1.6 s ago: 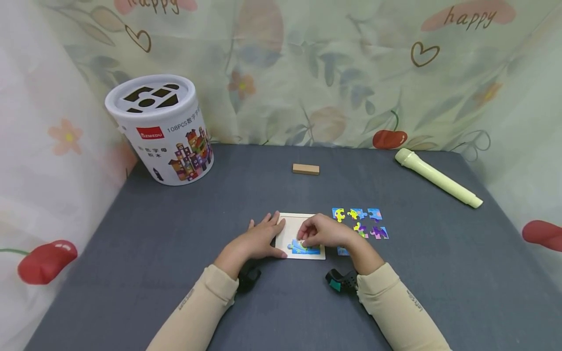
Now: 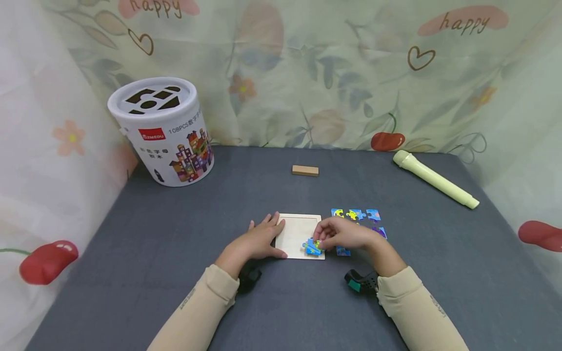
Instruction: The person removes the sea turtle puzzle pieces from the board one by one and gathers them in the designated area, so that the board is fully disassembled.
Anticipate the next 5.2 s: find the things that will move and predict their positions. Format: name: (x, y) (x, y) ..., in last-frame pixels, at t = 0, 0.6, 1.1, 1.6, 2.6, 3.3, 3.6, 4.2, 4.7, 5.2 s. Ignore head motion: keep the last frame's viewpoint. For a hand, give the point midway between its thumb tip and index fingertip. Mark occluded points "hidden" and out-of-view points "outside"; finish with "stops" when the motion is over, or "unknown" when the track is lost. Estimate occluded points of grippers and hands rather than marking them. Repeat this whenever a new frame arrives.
blue and green puzzle edge piece: (313, 248) (336, 247) (355, 248) (362, 248) stops
right hand: (315, 242) (335, 240) (353, 240) (362, 240) stops

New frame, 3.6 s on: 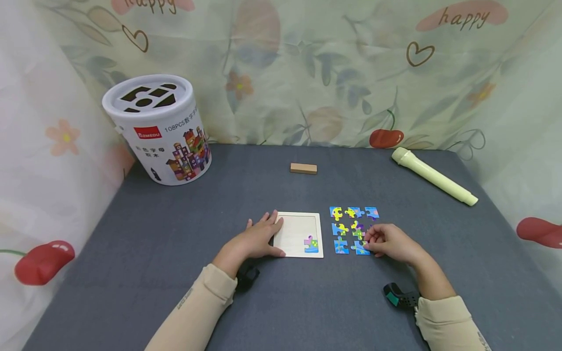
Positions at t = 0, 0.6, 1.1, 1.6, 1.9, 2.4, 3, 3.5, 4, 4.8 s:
right hand: (361, 242) (361, 242) (361, 243) (360, 241) (353, 237) (332, 231) (310, 233) (309, 236) stops

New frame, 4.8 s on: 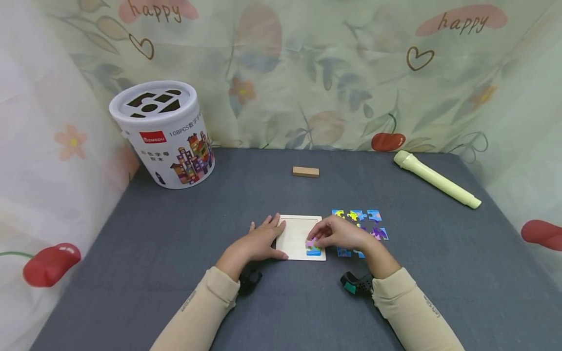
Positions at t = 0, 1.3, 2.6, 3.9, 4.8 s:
pink, green and blue puzzle corner piece: (313, 248) (345, 247) (387, 250) stops
right hand: (310, 240) (340, 237) (383, 239) stops

